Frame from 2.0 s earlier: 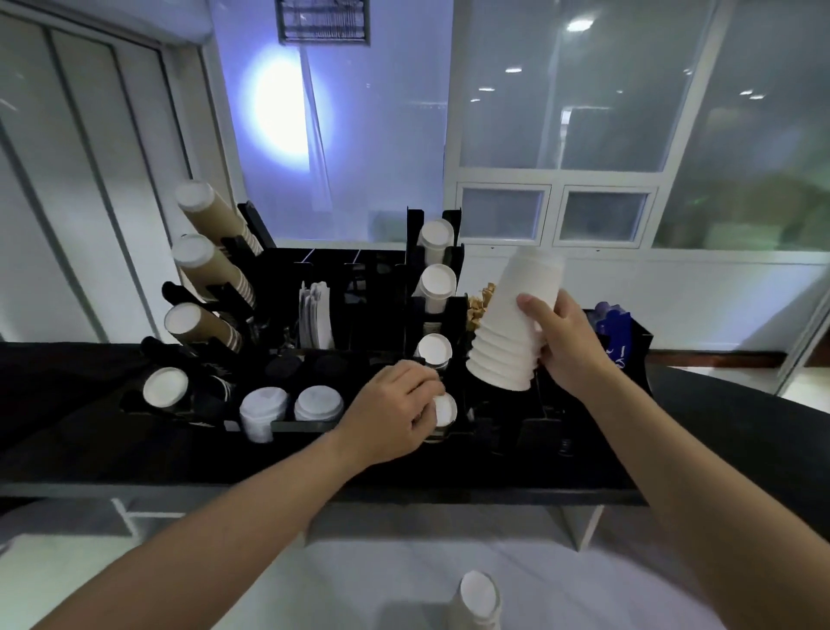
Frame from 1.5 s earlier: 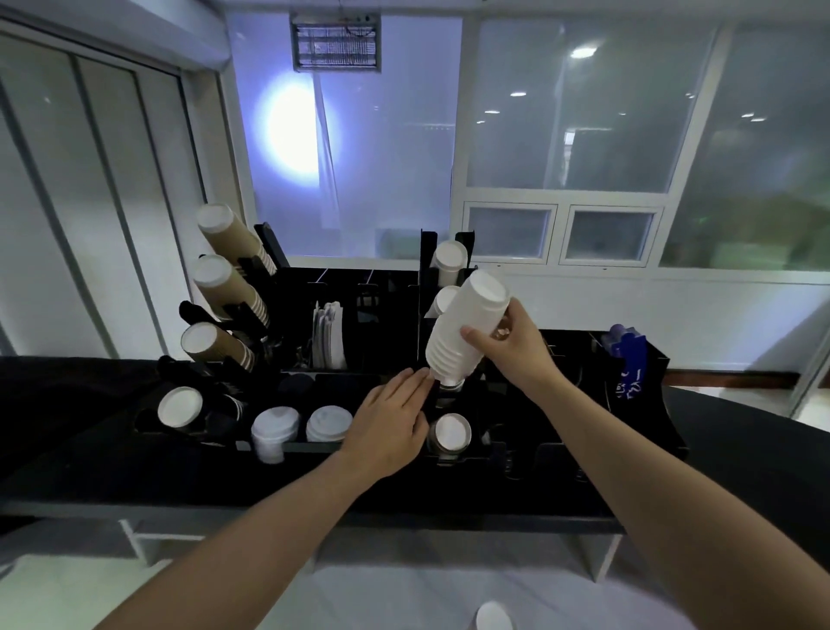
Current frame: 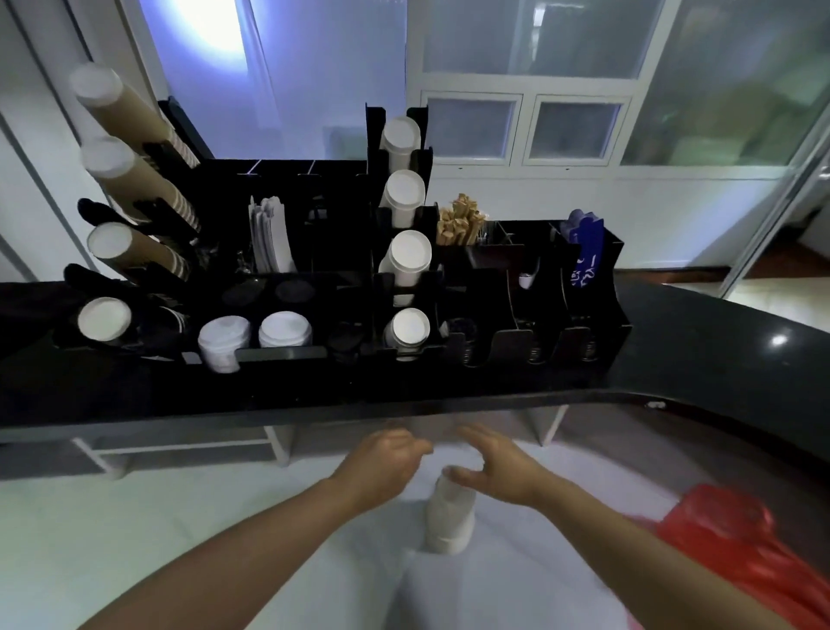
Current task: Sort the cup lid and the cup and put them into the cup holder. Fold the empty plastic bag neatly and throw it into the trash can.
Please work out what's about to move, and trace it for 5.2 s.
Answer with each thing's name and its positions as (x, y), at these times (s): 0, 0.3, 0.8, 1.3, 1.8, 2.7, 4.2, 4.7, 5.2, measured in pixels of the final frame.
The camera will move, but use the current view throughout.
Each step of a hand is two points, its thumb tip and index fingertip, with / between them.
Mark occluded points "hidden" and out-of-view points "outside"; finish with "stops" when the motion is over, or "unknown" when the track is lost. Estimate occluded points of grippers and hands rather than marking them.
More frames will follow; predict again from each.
stack of white paper cups: (451, 513) (451, 513) (449, 509) (499, 384) (442, 290) (404, 325) (414, 328) stops
red plastic bag: (739, 559) (739, 559) (739, 559) (739, 559) (739, 559) (739, 559) (739, 559) outside outside
left hand: (411, 459)/(424, 454) (420, 491)/(413, 501) (411, 494)/(397, 508) (411, 361)/(404, 374) (375, 347)/(381, 338) (369, 351)/(381, 335) (700, 498)/(696, 503) (660, 506)/(660, 506) (703, 570)/(673, 576)
right hand: (445, 468)/(446, 428) (456, 532)/(447, 475) (444, 505)/(450, 454) (483, 349)/(491, 292) (444, 268)/(455, 208) (410, 346)/(403, 297) (798, 528)/(811, 555) (799, 533)/(818, 567) outside

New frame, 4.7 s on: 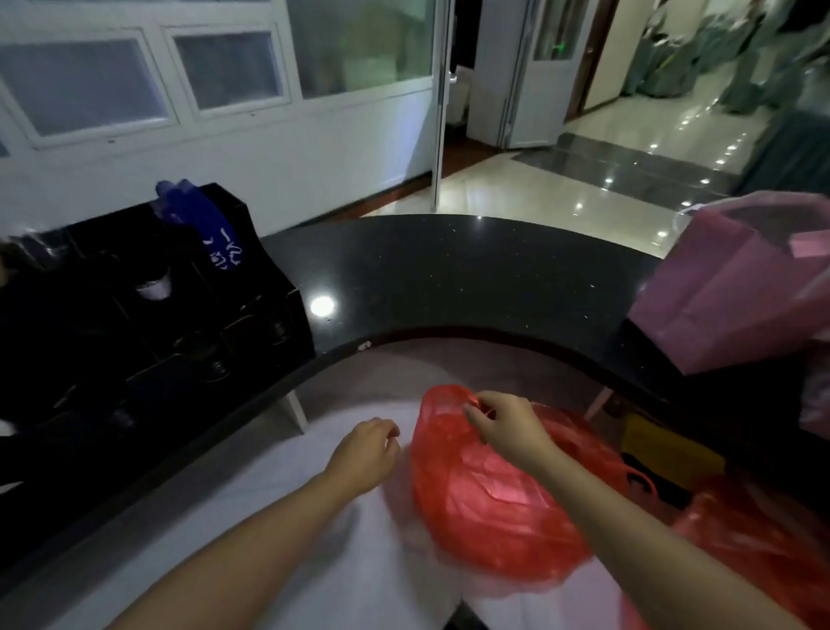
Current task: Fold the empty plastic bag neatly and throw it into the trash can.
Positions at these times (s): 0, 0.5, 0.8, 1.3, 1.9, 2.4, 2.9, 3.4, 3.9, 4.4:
red plastic bag: (499, 491) (535, 500) (567, 516) (467, 464) (426, 524) (418, 521) (421, 510) (403, 516) (383, 543) (387, 558)
left hand: (392, 438)/(396, 434) (447, 456)/(434, 474) (448, 463)/(448, 474) (355, 463)/(352, 458) (323, 568)/(328, 574) (334, 532)/(327, 501) (303, 534)/(317, 536) (257, 568)/(254, 561) outside (259, 535)/(263, 534)
right hand: (468, 407)/(483, 426) (580, 463)/(590, 487) (611, 479)/(613, 494) (558, 473)/(550, 463) (580, 565)/(560, 563) (577, 578)/(555, 576) (585, 580)/(565, 577) (621, 588)/(603, 584) (619, 614)/(582, 578) (515, 475)/(517, 485)

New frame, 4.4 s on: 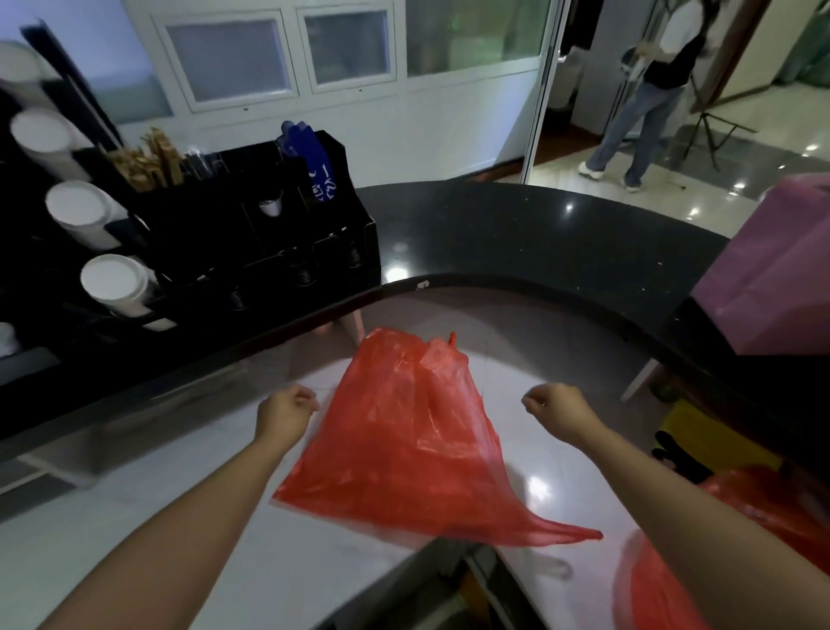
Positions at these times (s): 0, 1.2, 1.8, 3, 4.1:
red plastic bag: (409, 448) (410, 442) (421, 459) (428, 469) (446, 455)
left hand: (313, 405)/(316, 405) (356, 344)/(354, 361) (349, 370)/(349, 362) (343, 360)/(345, 365) (419, 332)/(420, 343)
right hand: (531, 402)/(531, 413) (494, 349)/(487, 354) (534, 377)/(524, 374) (603, 404)/(595, 409) (428, 331)/(434, 326)

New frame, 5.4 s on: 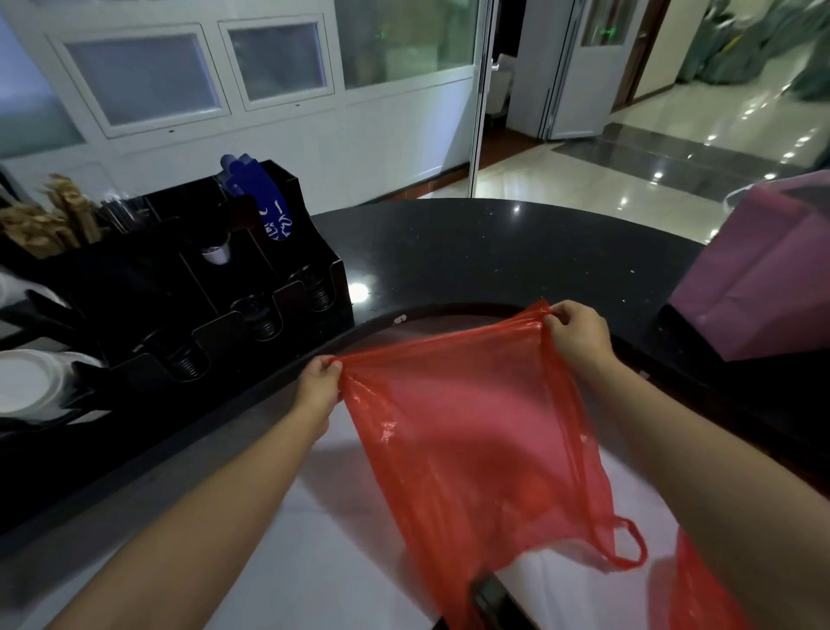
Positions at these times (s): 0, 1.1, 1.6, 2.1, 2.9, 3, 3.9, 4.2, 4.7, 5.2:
red plastic bag: (473, 448) (470, 499) (454, 503) (466, 496) (466, 502) (468, 501) (468, 472) (471, 478) (474, 487) (456, 491)
left hand: (336, 365)/(343, 363) (378, 376)/(372, 368) (443, 429)/(438, 406) (436, 431)/(425, 400) (420, 470)/(417, 442) (417, 467)/(413, 439) (437, 507)/(431, 473) (429, 543)/(425, 502) (403, 554)/(400, 521) (434, 549)/(427, 515)
right hand: (550, 316)/(545, 316) (541, 392)/(551, 376) (449, 430)/(455, 409) (504, 426)/(511, 402) (509, 476)/(513, 448) (523, 474)/(527, 446) (491, 503)/(492, 466) (511, 554)/(510, 514) (554, 558)/(550, 556) (558, 550)/(566, 511)

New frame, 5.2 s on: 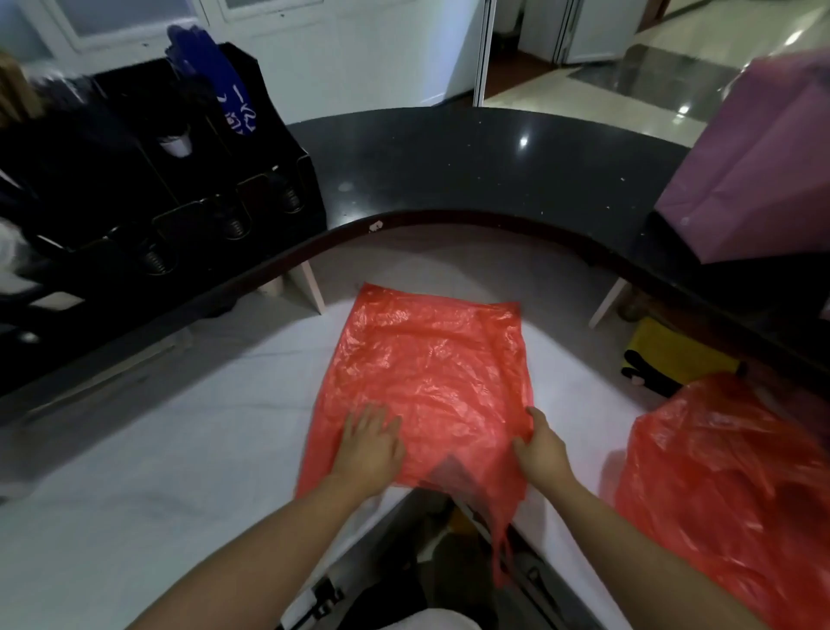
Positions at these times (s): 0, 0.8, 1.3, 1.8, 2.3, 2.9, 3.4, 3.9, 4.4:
red plastic bag: (425, 390) (387, 398) (351, 411) (359, 415) (365, 420) (360, 406) (369, 396) (355, 379) (365, 377)
left hand: (400, 436)/(398, 412) (400, 508)/(413, 467) (279, 507)/(307, 481) (420, 520)/(427, 457) (407, 515)/(415, 497) (383, 481)/(395, 472) (421, 418)/(422, 419) (426, 354)/(427, 346) (427, 359)/(431, 354)
right hand: (517, 441)/(530, 410) (460, 484)/(438, 434) (479, 461)/(473, 460) (470, 507)/(450, 477) (482, 411)/(489, 403) (452, 369)/(450, 369) (469, 364)/(460, 363) (467, 358)/(447, 367) (472, 345)/(456, 361)

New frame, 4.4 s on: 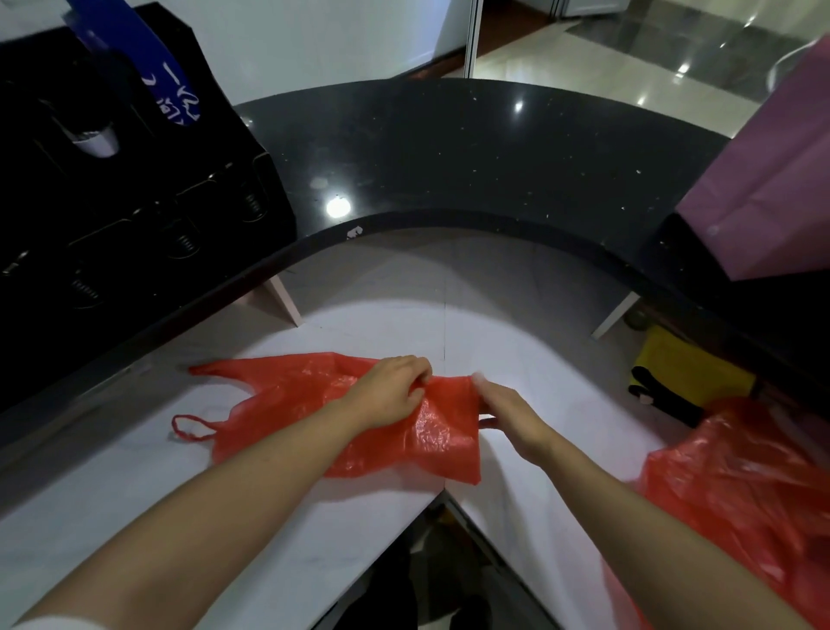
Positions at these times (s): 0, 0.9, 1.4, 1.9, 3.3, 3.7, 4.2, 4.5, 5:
red plastic bag: (348, 413) (411, 466) (409, 427) (423, 411) (432, 429) (413, 428) (421, 427) (424, 426) (417, 427)
left hand: (418, 388)/(422, 383) (393, 437)/(386, 431) (387, 372)/(389, 360) (373, 443)/(395, 398) (422, 427)/(414, 387) (353, 410)/(338, 375) (410, 408)/(409, 377) (356, 394)/(351, 366) (304, 384)/(294, 361)
right hand: (470, 377)/(451, 391) (521, 388)/(520, 391) (525, 390)/(527, 393) (537, 404)/(540, 406) (459, 417)/(466, 385) (484, 410)/(495, 378) (431, 417)/(437, 385) (482, 413)/(490, 381) (492, 413)/(503, 381)

